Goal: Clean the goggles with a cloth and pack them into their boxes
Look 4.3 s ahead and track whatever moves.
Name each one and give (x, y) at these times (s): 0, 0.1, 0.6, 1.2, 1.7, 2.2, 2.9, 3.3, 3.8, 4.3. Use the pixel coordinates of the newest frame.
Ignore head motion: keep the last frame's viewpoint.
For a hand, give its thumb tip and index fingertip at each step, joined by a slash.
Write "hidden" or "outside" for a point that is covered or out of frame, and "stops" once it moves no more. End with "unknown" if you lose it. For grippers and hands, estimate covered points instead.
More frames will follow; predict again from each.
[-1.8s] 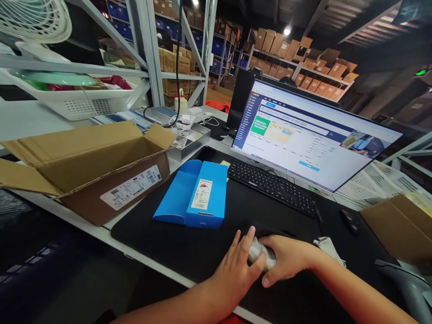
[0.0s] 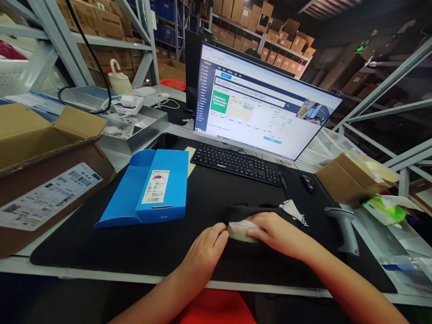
black goggles case: (246, 218) (246, 223) (245, 221) (250, 230) (250, 228) (246, 219) (259, 227) (266, 221) (267, 226) (262, 221)
goggles in translucent wrapper: (243, 230) (244, 237) (243, 240) (248, 255) (246, 250) (239, 227) (265, 214) (259, 214) hidden hidden
left hand: (217, 241)/(229, 235) (217, 244)/(229, 240) (217, 243)/(228, 238) (225, 246)/(231, 244) (224, 245)/(231, 243) (215, 242)/(232, 227) (245, 235)/(251, 208) (251, 229)/(268, 199) (247, 230)/(264, 209) (239, 225)/(254, 201)
right hand: (247, 233)/(245, 235) (249, 242)/(254, 247) (251, 253)/(242, 244) (261, 277)/(248, 260) (259, 268)/(243, 253) (244, 229)/(230, 217) (268, 258)/(266, 225) (255, 247)/(263, 210) (280, 254)/(295, 217) (273, 245)/(283, 200)

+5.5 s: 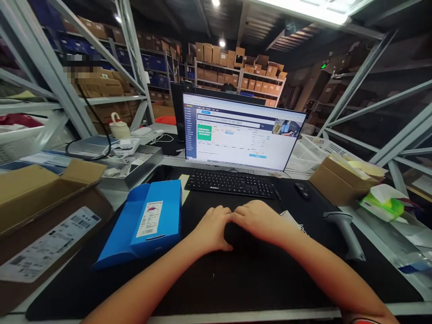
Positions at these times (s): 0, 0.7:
black goggles case: (236, 235) (219, 212)
left hand: (231, 250)/(235, 223) (228, 233)/(215, 197)

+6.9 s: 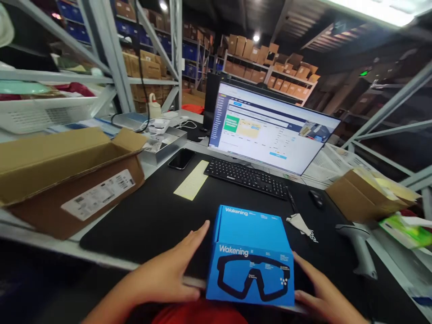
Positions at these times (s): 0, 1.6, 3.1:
blue goggles box: (251, 255) (234, 200) (232, 212)
grey barcode scanner: (358, 245) (298, 230) (343, 236)
left hand: (200, 287)/(208, 223) (216, 211)/(225, 208) (189, 165)/(189, 165)
right hand: (294, 284)/(290, 244) (301, 251)/(296, 241) (308, 193)/(315, 187)

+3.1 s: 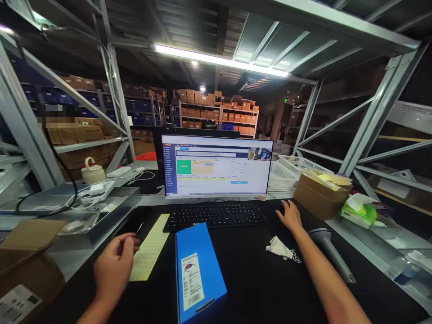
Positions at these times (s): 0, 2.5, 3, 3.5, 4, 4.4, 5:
yellow sticker sheet: (151, 246) (142, 242) (148, 238) (142, 236) (147, 231) (146, 232) (148, 246)
black computer mouse: (286, 207) (276, 214) stops
left hand: (133, 237)/(136, 236) (134, 249)/(131, 248) (132, 247)/(129, 247) (136, 242)/(137, 241) (135, 240)/(138, 240) (137, 241)/(139, 242) (132, 245)/(120, 238)
right hand: (279, 211)/(283, 202) (116, 289)/(129, 272) unknown

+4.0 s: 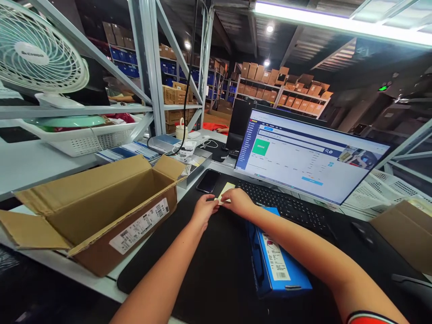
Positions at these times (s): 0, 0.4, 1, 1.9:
yellow sticker sheet: (225, 192) (226, 193) (226, 204) (226, 204)
left hand: (218, 195)/(217, 196) (218, 196)/(217, 198) (217, 198)/(209, 190) (216, 199)/(209, 191)
right hand: (223, 204)/(220, 203) (223, 203)/(221, 207) (290, 248)/(290, 255) (285, 249)/(280, 245)

